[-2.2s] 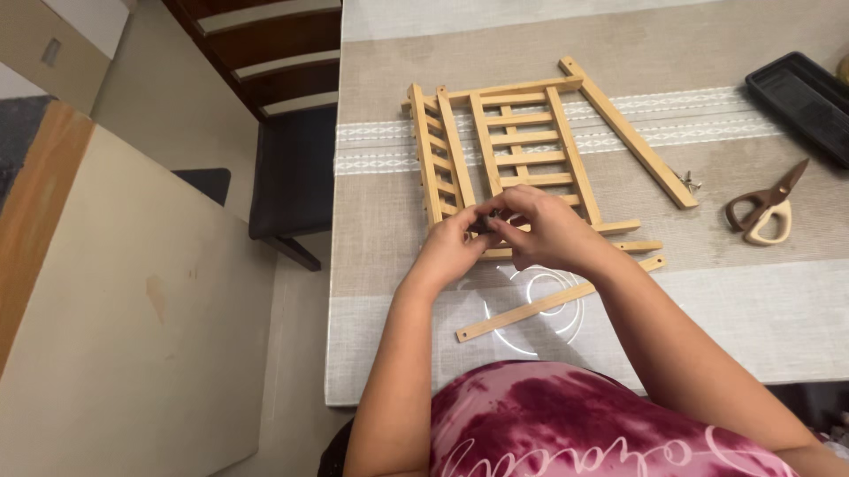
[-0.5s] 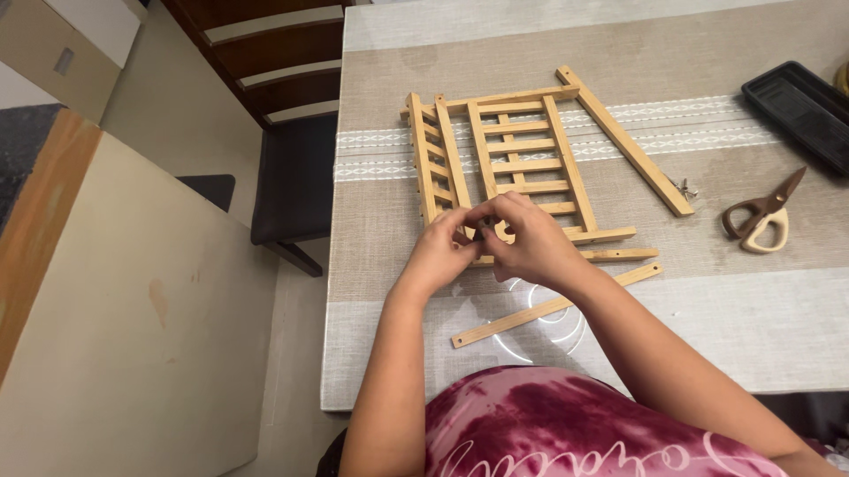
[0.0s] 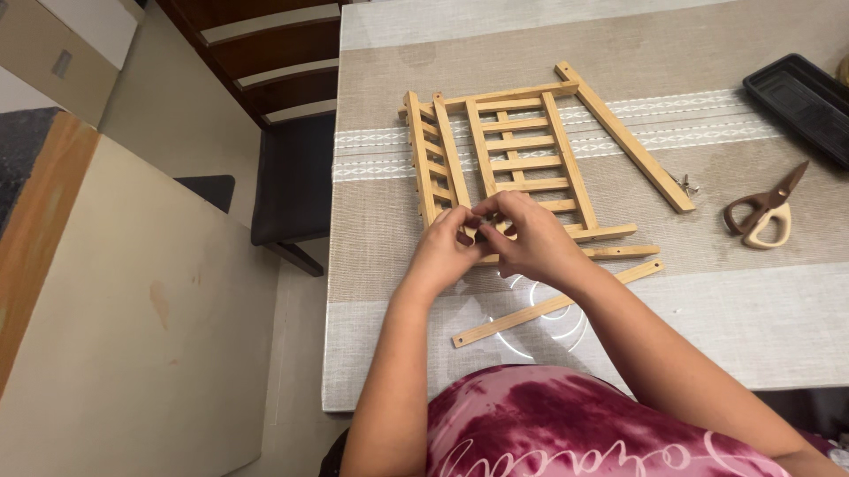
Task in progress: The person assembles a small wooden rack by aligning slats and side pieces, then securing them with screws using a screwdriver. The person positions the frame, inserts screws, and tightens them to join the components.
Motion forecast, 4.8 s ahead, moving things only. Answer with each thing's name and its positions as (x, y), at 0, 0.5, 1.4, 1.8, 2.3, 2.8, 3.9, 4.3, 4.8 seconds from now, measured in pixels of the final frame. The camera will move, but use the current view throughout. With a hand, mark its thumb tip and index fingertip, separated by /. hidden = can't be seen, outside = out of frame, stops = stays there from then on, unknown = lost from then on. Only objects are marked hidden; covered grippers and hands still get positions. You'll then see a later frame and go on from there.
right hand: (481, 228)/(476, 210) (479, 232)/(478, 215) (478, 233)/(480, 217) (478, 230)/(473, 212) (485, 233)/(475, 222) (488, 229)/(484, 216) (482, 233)/(473, 212) (487, 236)/(475, 218) (497, 235)/(476, 211)

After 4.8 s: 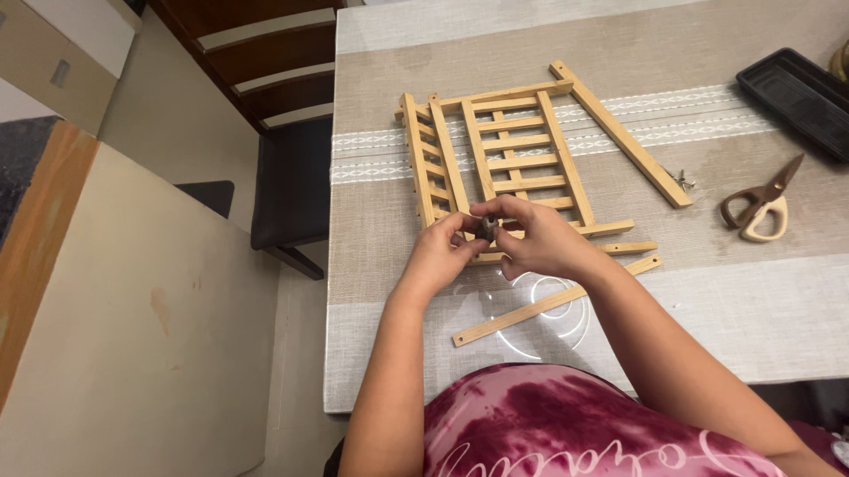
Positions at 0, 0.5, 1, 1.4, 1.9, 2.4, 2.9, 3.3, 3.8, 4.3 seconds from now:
black screwdriver: (486, 228) (483, 229) (475, 233) (482, 226) (481, 227) (480, 234) (482, 230) (522, 226) (526, 278) (529, 278)
right hand: (495, 235)/(473, 212) (481, 226)/(472, 200) (477, 241)/(469, 224) (487, 234)/(477, 211) (481, 235)/(465, 211) (485, 240)/(471, 228) (483, 234)/(474, 223) (545, 205)/(545, 204) (544, 262)/(547, 267) (545, 266)/(552, 263)

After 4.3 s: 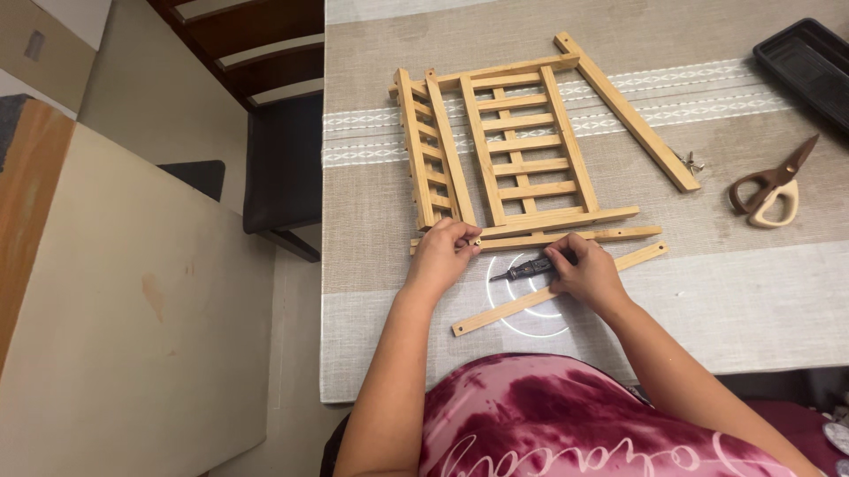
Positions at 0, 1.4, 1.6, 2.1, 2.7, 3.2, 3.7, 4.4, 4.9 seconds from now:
black screwdriver: (529, 269) hidden hidden hidden (552, 263) stops
left hand: (478, 250)/(478, 232) (464, 252)/(473, 213) (458, 250)/(472, 211) (460, 249)/(472, 211) (458, 252)/(470, 215) (456, 250)/(470, 213) (459, 249)/(469, 217) (462, 249)/(472, 225) (491, 240)/(495, 224)
right hand: (545, 256)/(553, 253) (472, 249)/(476, 236) (469, 248)/(477, 236) (469, 248)/(463, 232) (465, 246)/(470, 231) (472, 249)/(467, 231) (469, 247)/(467, 229) (484, 230)/(490, 223) (669, 195)/(677, 191)

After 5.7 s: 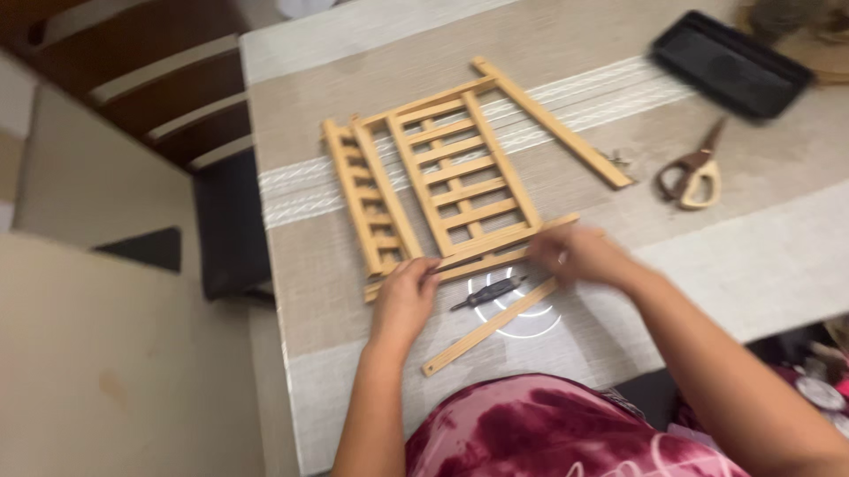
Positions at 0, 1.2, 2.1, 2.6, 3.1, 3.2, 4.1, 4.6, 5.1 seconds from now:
thin wooden slat: (387, 196) (367, 211) (422, 209) (475, 241) (515, 226) (519, 225) (584, 158) (639, 92) (670, 89)
thin wooden slat: (511, 313) (506, 316) (496, 234) (498, 245) (516, 224) (519, 223) (573, 169) (640, 96) (675, 91)
left hand: (437, 275)/(436, 262) (409, 229)/(380, 207) (470, 262)/(469, 233) (496, 287)/(500, 258) (524, 277)/(519, 250) (527, 272)/(521, 248) (564, 248)/(547, 211) (565, 225)/(559, 208) (535, 223)/(531, 212)
right hand: (551, 264)/(539, 257) (495, 335)/(475, 326) (482, 208)/(486, 194) (483, 207)/(486, 195) (489, 178)/(486, 174) (489, 171)/(486, 167) (543, 215)/(544, 202) (616, 120)/(624, 103) (643, 120)/(668, 86)

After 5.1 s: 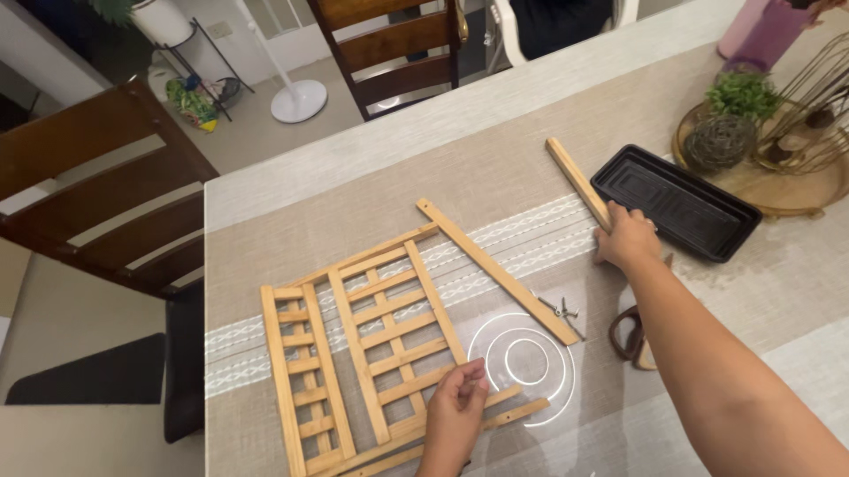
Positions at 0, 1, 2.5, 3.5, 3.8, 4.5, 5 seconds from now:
slatted wooden rack: (375, 348) (382, 366) (372, 361) (379, 341) (369, 332) (333, 358) (330, 331)
thin wooden slat: (606, 228) (546, 263) stops
thin wooden slat: (613, 225) (553, 261) stops
left hand: (485, 381)/(481, 363) (376, 452)/(375, 430) (335, 472)/(354, 468) (389, 467)/(398, 462) outside/(281, 474) outside (386, 442)/(399, 434)
right hand: (593, 239)/(612, 203) (511, 324)/(506, 271) (419, 433)/(424, 395) (453, 371)/(446, 371) (446, 353)/(443, 315) (411, 338)/(395, 300) (424, 371)/(424, 373)

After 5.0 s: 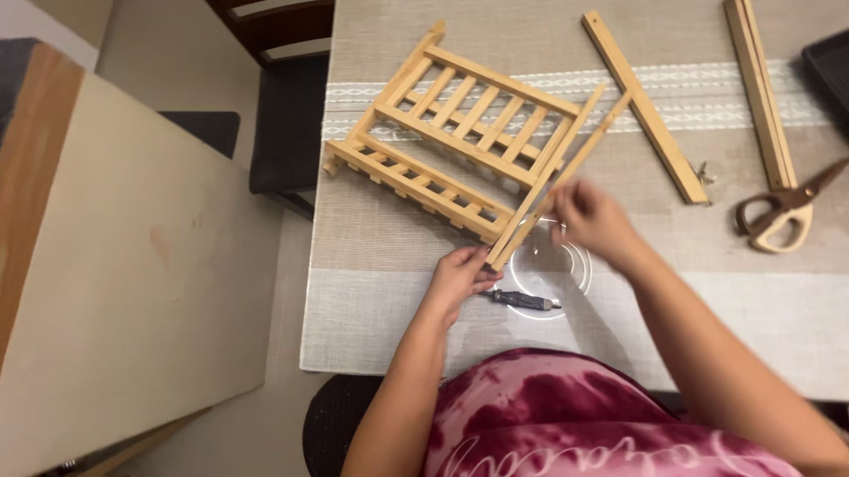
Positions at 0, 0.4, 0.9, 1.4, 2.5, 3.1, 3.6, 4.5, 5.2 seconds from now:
slatted wooden rack: (458, 146) (460, 159) (461, 163) (462, 166) (456, 165) stops
left hand: (484, 251)/(492, 253) (502, 263)/(500, 263) (510, 268)/(511, 260) (512, 268)/(511, 260) (505, 268)/(504, 262) (509, 272)/(511, 262) (509, 270)/(510, 263) (505, 272)/(505, 265) (502, 270)/(502, 258)
right hand: (556, 193)/(549, 199) (526, 274)/(527, 268) (529, 275)/(530, 281) (529, 283)/(532, 284) (520, 286)/(530, 284) (528, 285)/(533, 286) (531, 285)/(534, 283) (527, 281)/(530, 287) (520, 284)/(523, 287)

